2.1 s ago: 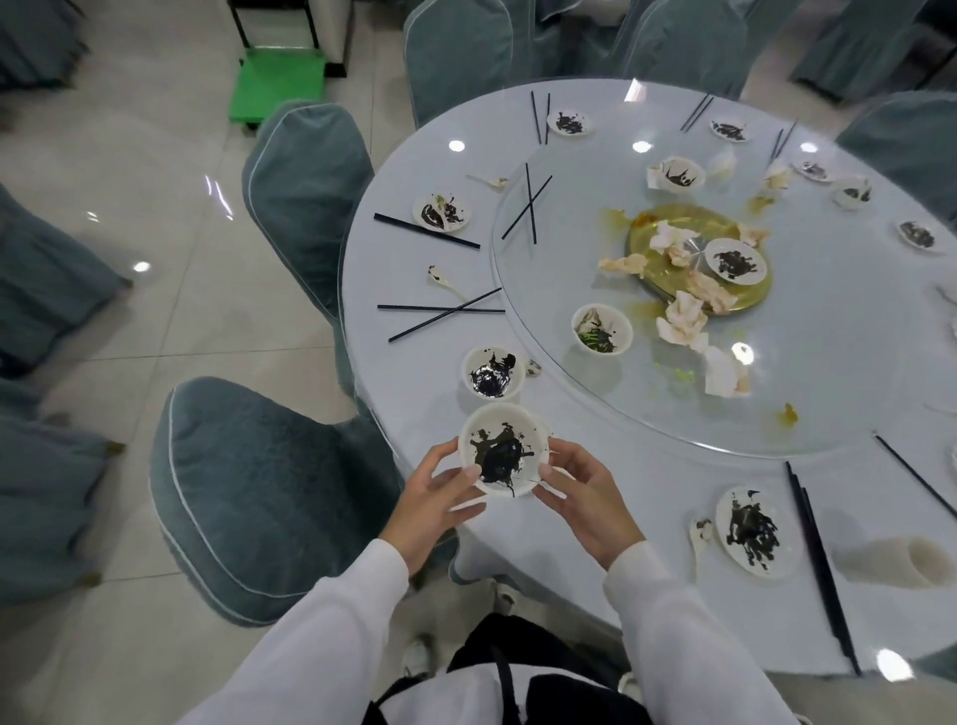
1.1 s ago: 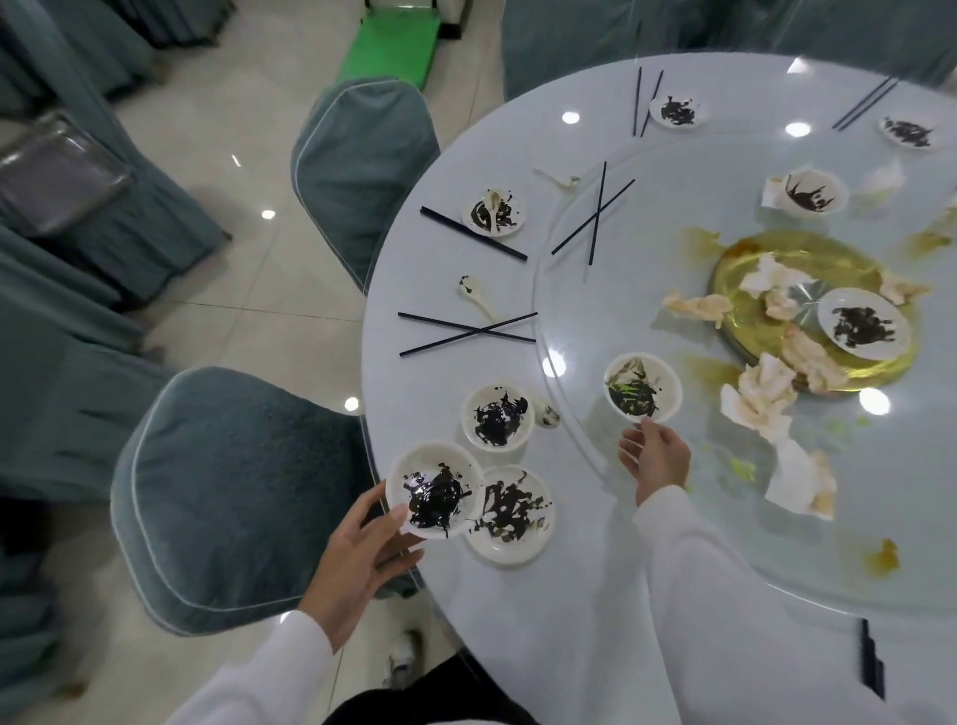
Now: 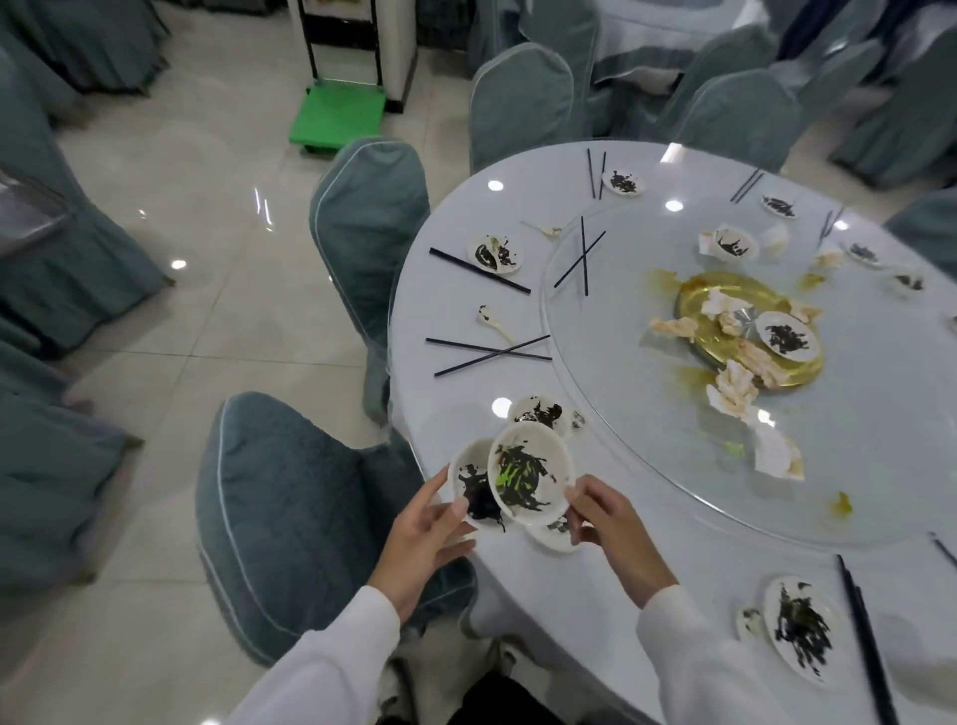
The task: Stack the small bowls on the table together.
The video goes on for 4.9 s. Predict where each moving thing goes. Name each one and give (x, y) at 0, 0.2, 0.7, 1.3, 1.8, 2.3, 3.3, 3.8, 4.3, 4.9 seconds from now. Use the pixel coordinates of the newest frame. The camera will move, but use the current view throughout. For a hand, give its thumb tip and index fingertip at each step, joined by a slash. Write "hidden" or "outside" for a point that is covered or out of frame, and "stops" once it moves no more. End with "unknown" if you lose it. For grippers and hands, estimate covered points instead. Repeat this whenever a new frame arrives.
small white bowl with dark scraps: (477, 486) (428, 517) hidden hidden hidden hidden hidden hidden hidden hidden
small white bowl with bright green scraps: (531, 472) (477, 506) (410, 540) (431, 516) (449, 455) (415, 468) (409, 536) hidden hidden hidden
small white bowl with glossy black sauce: (538, 414) (538, 414) (538, 414) (538, 414) (538, 414) (533, 420) (462, 511) (479, 564) (401, 555) (123, 517)
left hand: (469, 502)/(454, 467) (428, 531)/(421, 491) (364, 551)/(375, 522) (392, 517)/(400, 497) (422, 468)/(418, 445) (388, 491)/(381, 471) (404, 536)/(405, 505) (425, 568)/(437, 538) (353, 577)/(357, 538) (30, 515)/(71, 514)
right hand: (566, 489)/(579, 518) (519, 511)/(522, 530) (460, 533)/(460, 541) (474, 528)/(481, 499) (536, 459)/(535, 452) (554, 441)/(552, 449) (506, 516)/(504, 504) (529, 558)/(524, 538) (456, 528)/(449, 519) (190, 503)/(185, 469)

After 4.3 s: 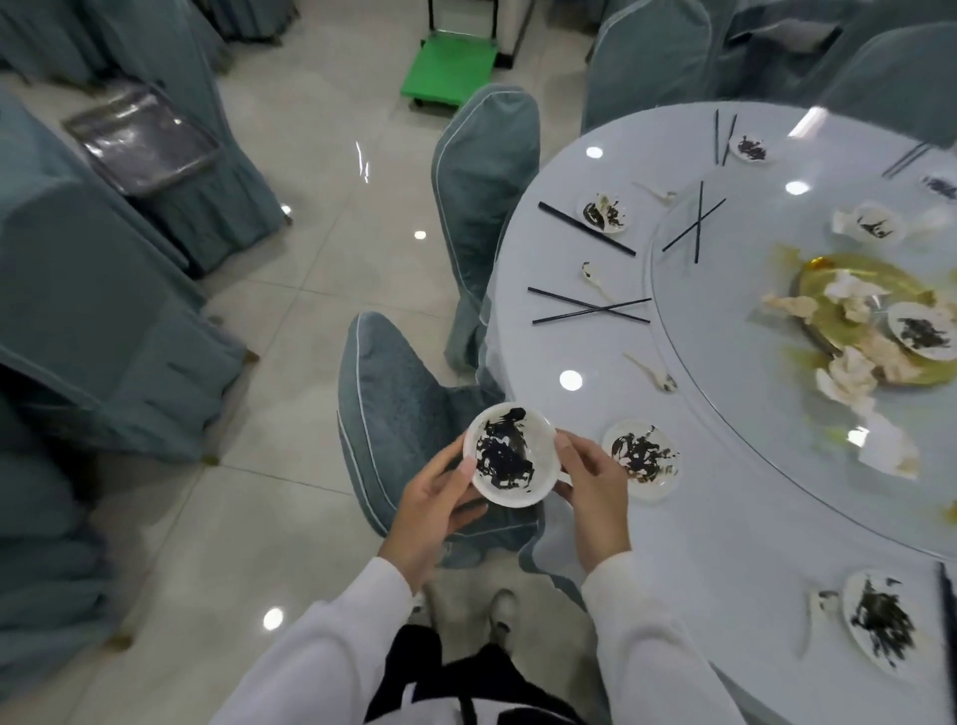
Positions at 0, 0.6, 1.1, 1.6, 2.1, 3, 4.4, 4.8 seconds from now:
small white bowl with glossy black sauce: (511, 454) (287, 378) (215, 317) (253, 193) (357, 164) (432, 40) (590, 17) (623, 33)
left hand: (476, 459)/(477, 432) (244, 365)/(267, 372) (178, 320)/(196, 309) (223, 193)/(233, 191) (337, 165)/(351, 172) (418, 42)/(430, 50) (591, 17)/(598, 40) (623, 33)/(626, 59)
right hand: (559, 442)/(552, 435) (349, 380)/(349, 352) (277, 324)/(273, 306) (299, 199)/(302, 195) (392, 184)/(392, 173) (458, 76)/(461, 71) (578, 48)/(587, 63) (613, 54)/(620, 72)

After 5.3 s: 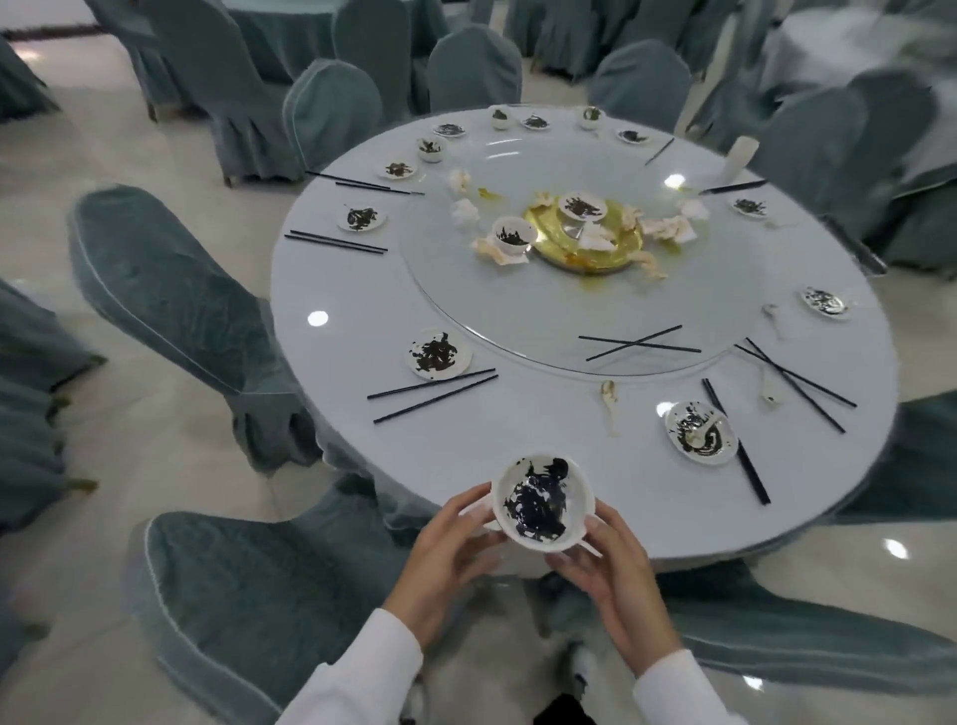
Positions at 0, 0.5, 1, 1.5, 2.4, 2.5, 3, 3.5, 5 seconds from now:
small white bowl with glossy black sauce: (543, 502) (463, 621) (266, 614) (9, 533) (124, 320) (137, 307) (177, 228) (257, 210) (334, 183)
small white bowl with black sauce patch: (513, 236) (513, 236) (513, 236) (513, 236) (513, 236) (513, 236) (513, 236) (513, 236) (516, 214)
left hand: (491, 502)/(494, 486) (421, 630)/(429, 591) (193, 641)/(229, 586) outside/(3, 522) (81, 323)/(105, 320) (99, 306)/(121, 303) (145, 221)/(174, 227) (231, 202)/(250, 210) (313, 173)/(320, 181)
right hand: (586, 519)/(574, 501) (511, 653)/(503, 620) (303, 639)/(321, 607) (15, 559)/(67, 539) (163, 341)/(164, 339) (187, 331)/(190, 329) (225, 268)/(226, 265) (315, 252)/(315, 248) (502, 224)/(495, 223)

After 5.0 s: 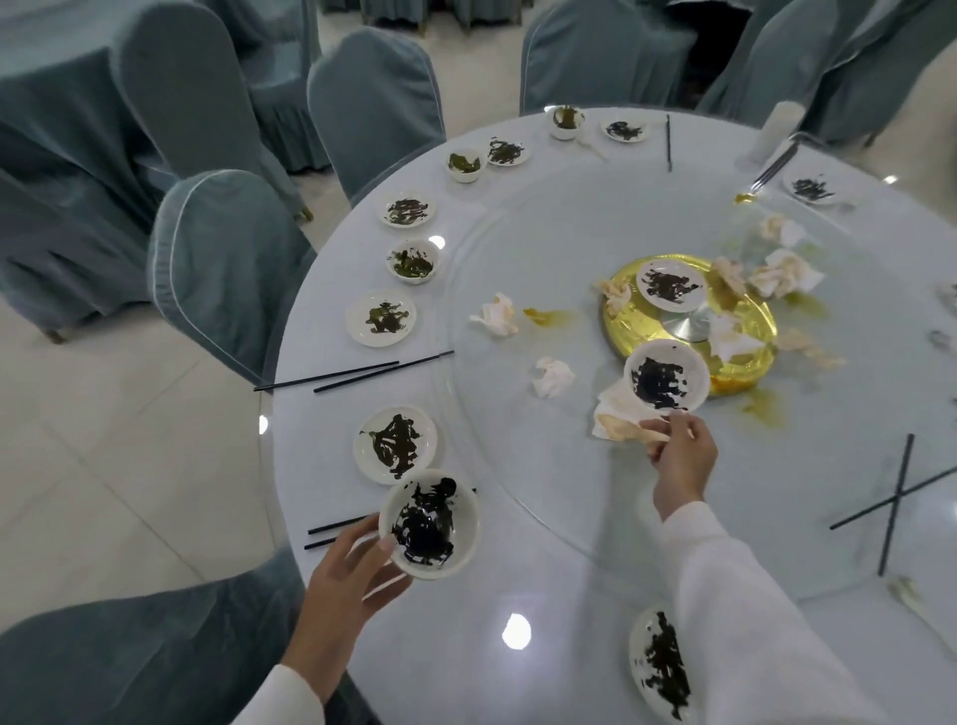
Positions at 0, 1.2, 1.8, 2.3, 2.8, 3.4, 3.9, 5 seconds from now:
small white bowl with black sauce patch: (665, 378) (362, 698) outside outside outside outside outside (52, 443)
left hand: (396, 542)/(391, 518) outside/(283, 698) outside outside outside outside outside outside
right hand: (672, 416)/(665, 421) outside outside outside outside outside outside (26, 465)/(74, 441)

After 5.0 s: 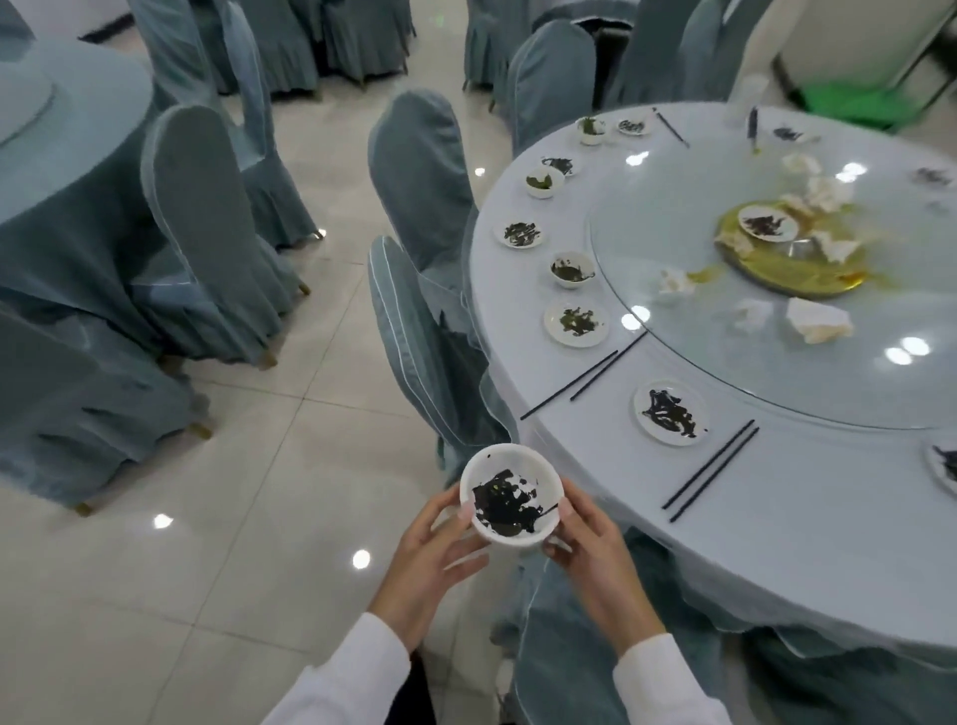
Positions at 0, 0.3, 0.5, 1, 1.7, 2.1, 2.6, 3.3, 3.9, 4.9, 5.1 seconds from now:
small white bowl with black sauce patch: (511, 493) (484, 412) (461, 377) (460, 309) (490, 255) (489, 251) (459, 234) (345, 209) hidden hidden hidden
small white bowl with green sauce and dark strands: (571, 271) (571, 271) (571, 271) (571, 271) (571, 271) (575, 267) (552, 226) (387, 207) (366, 184) (425, 139) (423, 120)
left hand: (479, 508)/(476, 488) (455, 415)/(455, 398) (428, 378)/(435, 362) (437, 318)/(438, 304) (475, 260)/(469, 254) (478, 252)/(468, 254) (439, 234)/(440, 231) (329, 209)/(343, 205) (333, 173)/(345, 173) (404, 129)/(414, 137) (406, 118)/(417, 113)
right hand: (553, 503)/(543, 478) (519, 428)/(519, 410) (500, 397)/(500, 384) (523, 333)/(515, 327) (578, 277)/(573, 291) (582, 285)/(578, 290) (553, 251)/(551, 256) (407, 217)/(399, 226) (389, 180)/(394, 200) (446, 148)/(443, 146) (444, 129)/(438, 131)

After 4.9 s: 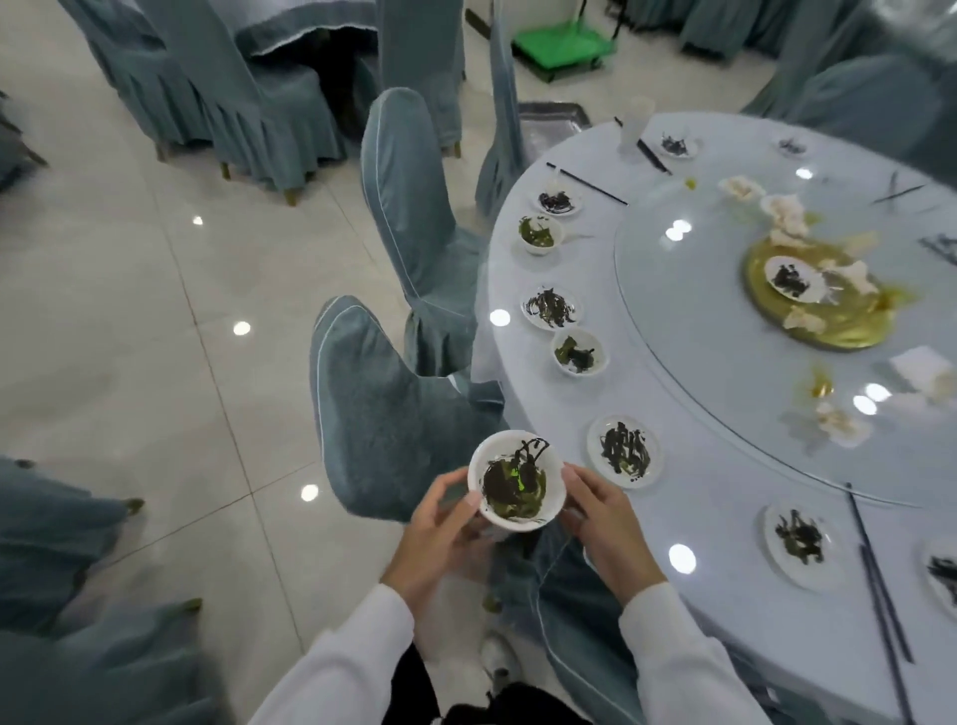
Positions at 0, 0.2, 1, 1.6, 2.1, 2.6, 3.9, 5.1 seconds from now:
small white bowl with green sauce and dark strands: (517, 480) (483, 444) (465, 352) (447, 322) (436, 320) (330, 277) hidden hidden
small white bowl with green and black sauce: (577, 353) (577, 353) (577, 353) (581, 353) (573, 348) (450, 289) (355, 205) (383, 135)
left hand: (482, 496)/(480, 477) (450, 461)/(450, 431) (438, 364)/(437, 345) (422, 327)/(417, 317) (409, 323)/(410, 309) (308, 282)/(318, 270) (327, 183)/(339, 197) (365, 119)/(375, 121)
right hand: (560, 471)/(546, 466) (532, 440)/(517, 446) (569, 388)/(560, 388) (582, 376)/(572, 382) (578, 376)/(571, 373) (454, 321)/(437, 326) (372, 199)/(375, 213) (410, 176)/(408, 178)

